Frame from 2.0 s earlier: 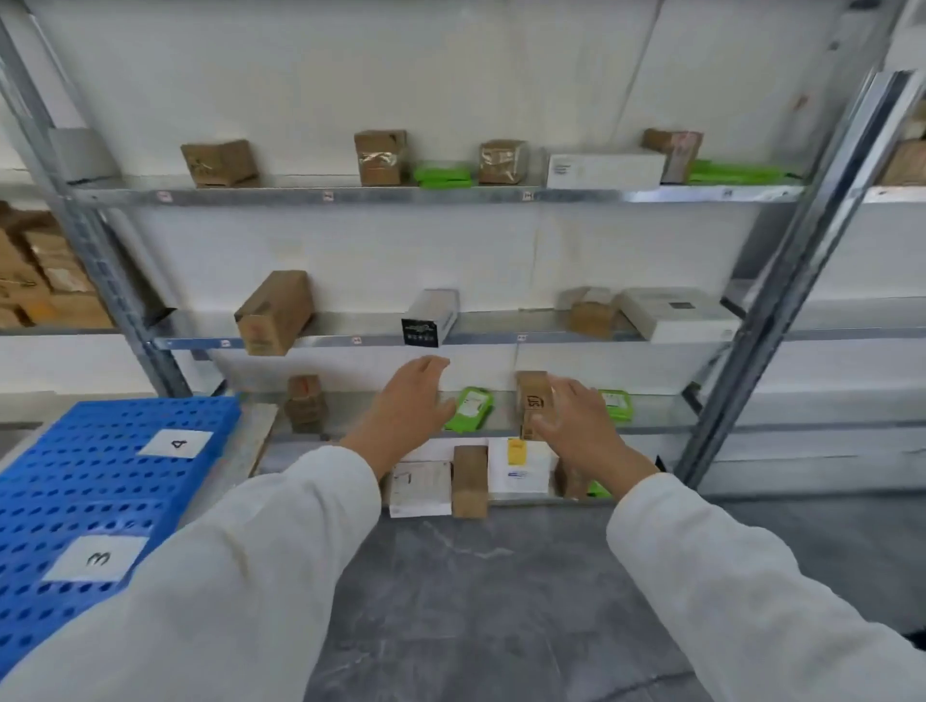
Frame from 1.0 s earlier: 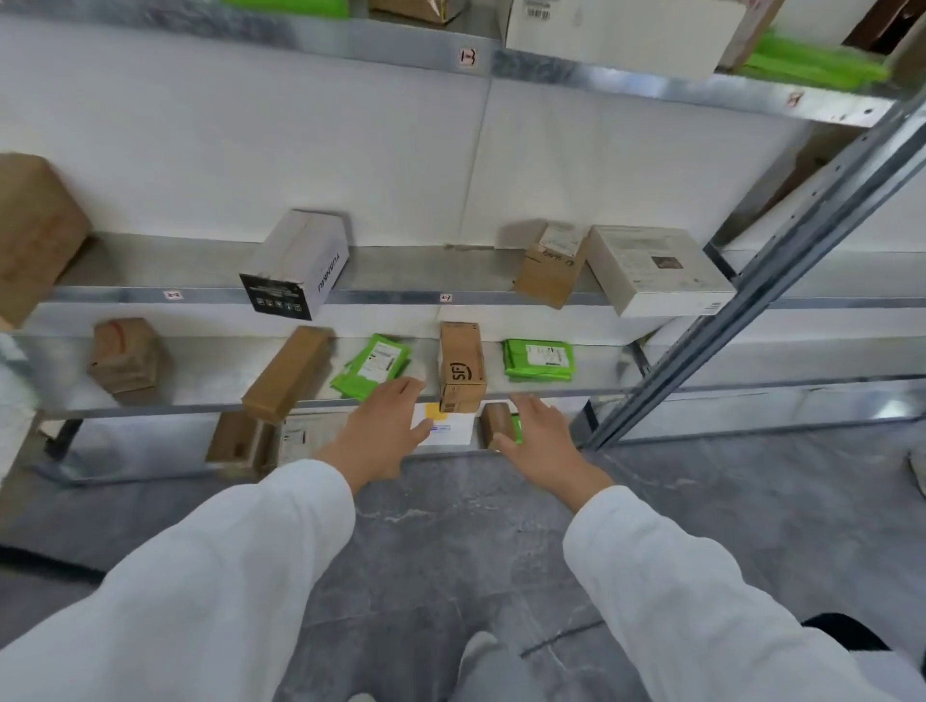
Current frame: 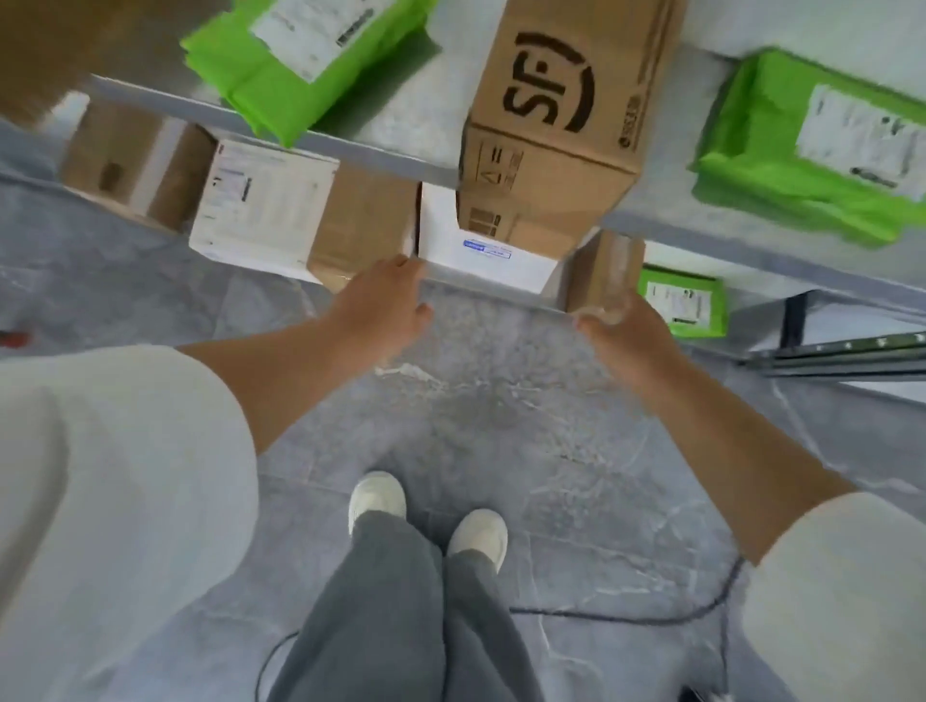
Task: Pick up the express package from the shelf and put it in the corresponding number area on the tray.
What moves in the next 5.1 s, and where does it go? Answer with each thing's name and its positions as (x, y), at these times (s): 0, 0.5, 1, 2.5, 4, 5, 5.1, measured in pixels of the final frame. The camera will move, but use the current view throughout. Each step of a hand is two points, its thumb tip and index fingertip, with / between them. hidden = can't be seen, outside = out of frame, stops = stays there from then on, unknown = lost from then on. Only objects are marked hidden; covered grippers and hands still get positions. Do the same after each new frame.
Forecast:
white and blue envelope with yellow label: (485, 243) (485, 243) (495, 251) outside hidden hidden hidden
left hand: (425, 304)/(417, 273) (425, 212)/(402, 190) (437, 203)/(437, 206) (177, 692)/(210, 615) unknown
right hand: (579, 315)/(600, 307) (543, 254)/(565, 254) (566, 241)/(568, 238) (723, 569)/(665, 549) unknown

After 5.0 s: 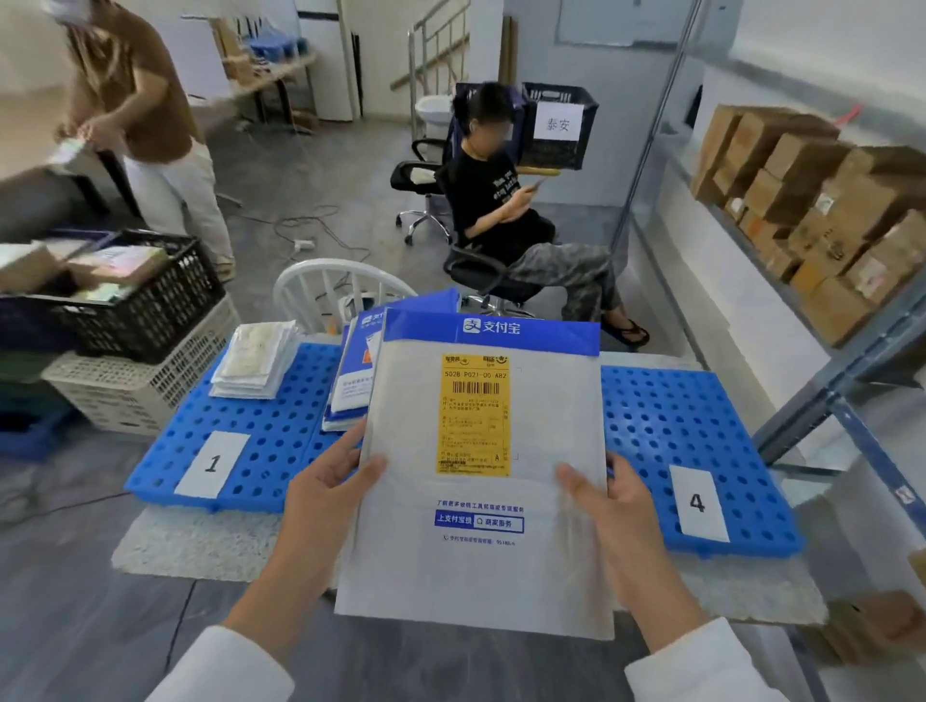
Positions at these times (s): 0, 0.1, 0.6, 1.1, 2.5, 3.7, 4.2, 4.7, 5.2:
white and blue envelope with yellow label: (480, 470) (472, 449) (423, 377) (387, 329) (393, 346) stops
left hand: (386, 458)/(372, 415) (383, 438)/(368, 400) (345, 369)/(333, 340) (321, 320)/(319, 301) (373, 337)/(375, 321) (759, 472)/(794, 368) unknown
right hand: (558, 467)/(575, 446) (546, 442)/(564, 426) (479, 356)/(489, 353) (428, 310)/(440, 309) (431, 328)/(436, 315) (840, 566)/outside unknown

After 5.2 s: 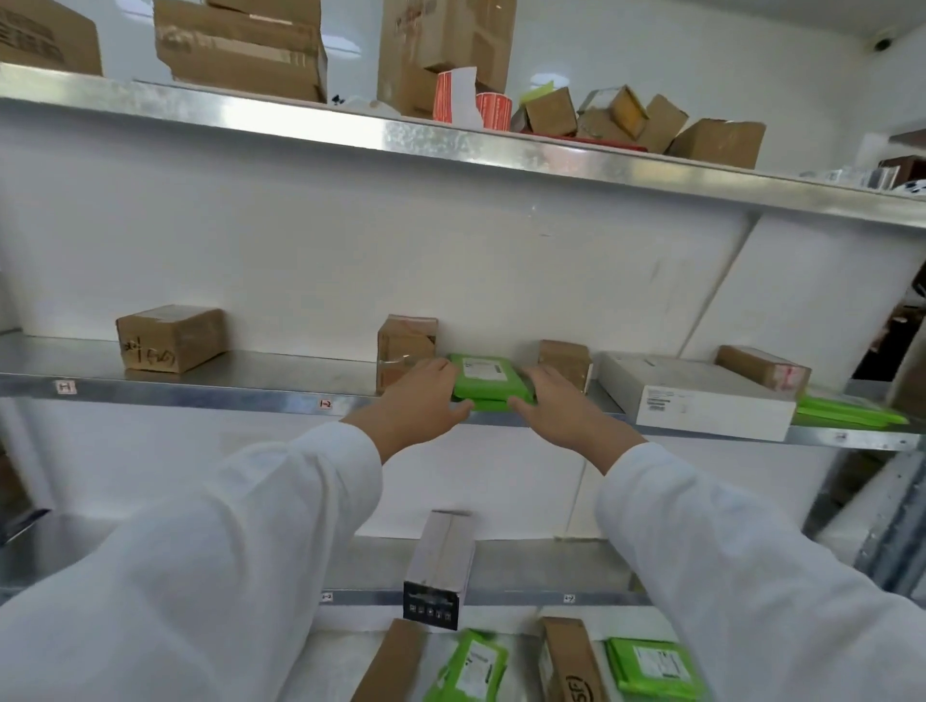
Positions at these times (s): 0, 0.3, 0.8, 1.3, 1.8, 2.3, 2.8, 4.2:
green mailer bag with white label: (488, 381) (488, 381) (493, 378) (512, 360) (500, 384) (439, 526) outside outside
left hand: (470, 398)/(458, 372) (473, 375)/(466, 369) (477, 378)/(483, 381) (490, 368)/(505, 353) (468, 425)/(471, 381) (406, 573)/(393, 548) outside unknown
right hand: (512, 398)/(517, 372) (515, 374)/(527, 357) (510, 382)/(508, 375) (523, 385)/(520, 357) (511, 429)/(516, 384) (474, 553)/(469, 500) outside outside

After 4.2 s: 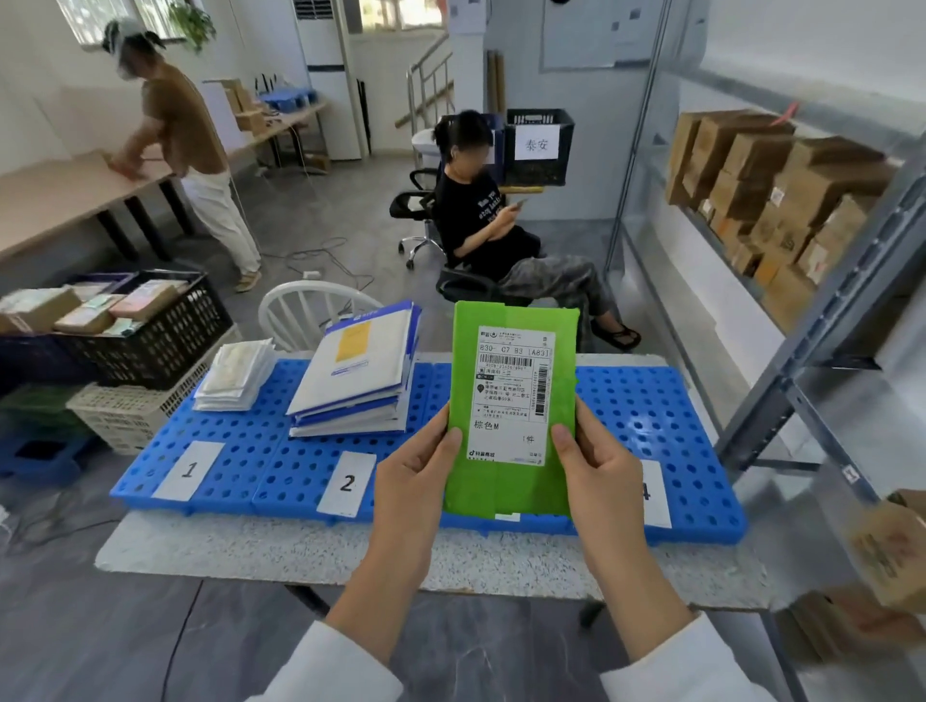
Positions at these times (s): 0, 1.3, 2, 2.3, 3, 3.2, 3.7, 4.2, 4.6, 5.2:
green mailer bag with white label: (511, 408) (473, 353) (474, 382) (471, 382) (464, 381) (464, 381) hidden hidden hidden hidden
left hand: (461, 433)/(456, 401) (447, 366)/(454, 353) (452, 391)/(457, 369) (452, 393)/(456, 377) (494, 333)/(495, 311) (524, 307)/(532, 279) (670, 404)/(712, 348) unknown
right hand: (556, 425)/(570, 385) (488, 365)/(493, 355) (489, 396)/(498, 388) (485, 393)/(501, 383) (518, 336)/(534, 318) (558, 304)/(580, 282) (740, 426)/(792, 387) unknown

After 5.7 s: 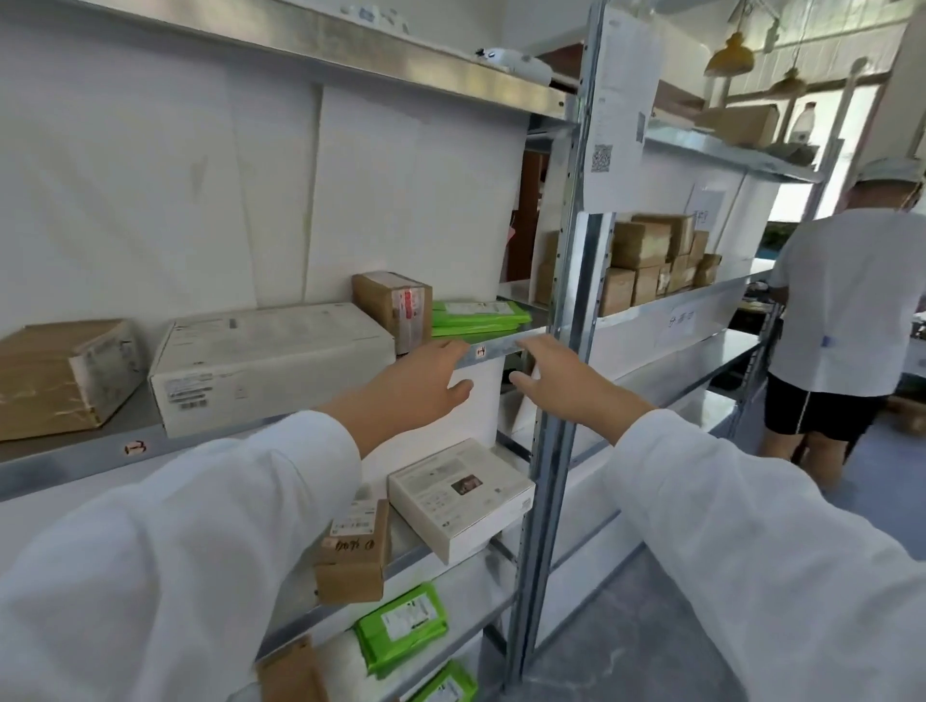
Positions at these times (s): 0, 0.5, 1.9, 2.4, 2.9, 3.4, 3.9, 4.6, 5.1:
green mailer bag with white label: (477, 317) (477, 317) (492, 324) (500, 313) (503, 364) (381, 668) hidden hidden hidden
left hand: (472, 377)/(466, 350) (489, 332)/(476, 318) (463, 324)/(463, 333) (468, 310)/(484, 317) (476, 375)/(467, 363) outside unknown
right hand: (511, 372)/(513, 343) (511, 295)/(512, 275) (501, 314)/(493, 323) (517, 304)/(503, 299) (518, 366)/(508, 337) (400, 633)/(377, 591) unknown

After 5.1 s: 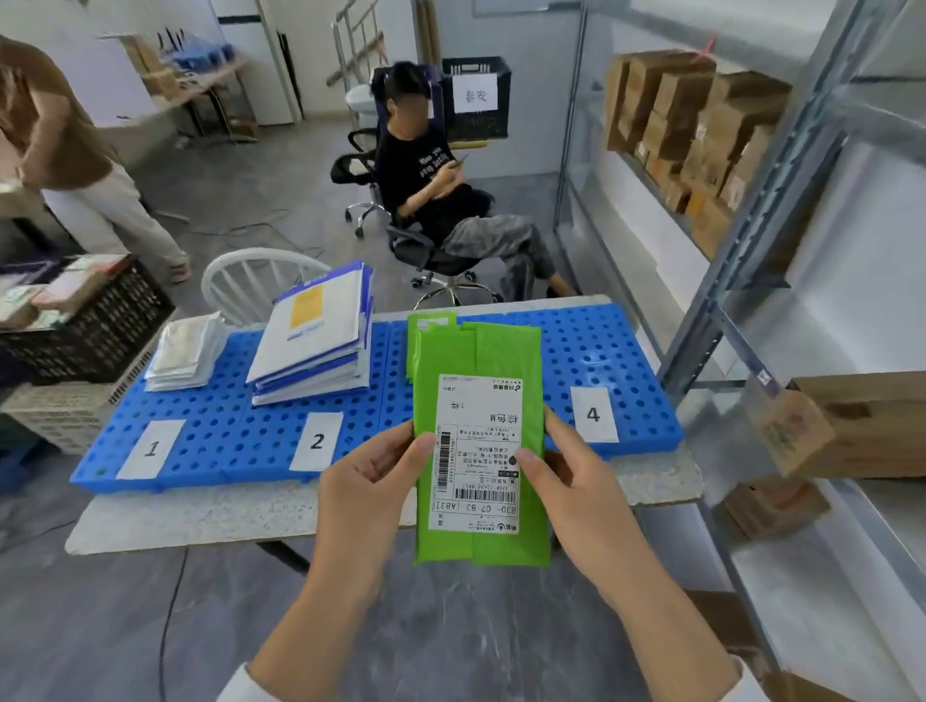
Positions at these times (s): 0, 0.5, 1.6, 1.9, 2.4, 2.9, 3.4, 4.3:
green mailer bag with white label: (480, 443) (448, 318) (480, 297) (479, 322) (470, 315) (470, 315) (470, 315) hidden
left hand: (431, 439)/(431, 419) (424, 330)/(425, 322) (466, 304)/(468, 306) (443, 331)/(439, 320) (455, 313)/(446, 303) (478, 299)/(480, 276) (593, 351)/(608, 312) outside
right hand: (518, 446)/(517, 395) (484, 337)/(487, 306) (500, 307)/(510, 297) (495, 326)/(503, 316) (479, 314)/(479, 308) (509, 307)/(519, 294) (631, 384)/(666, 361) outside

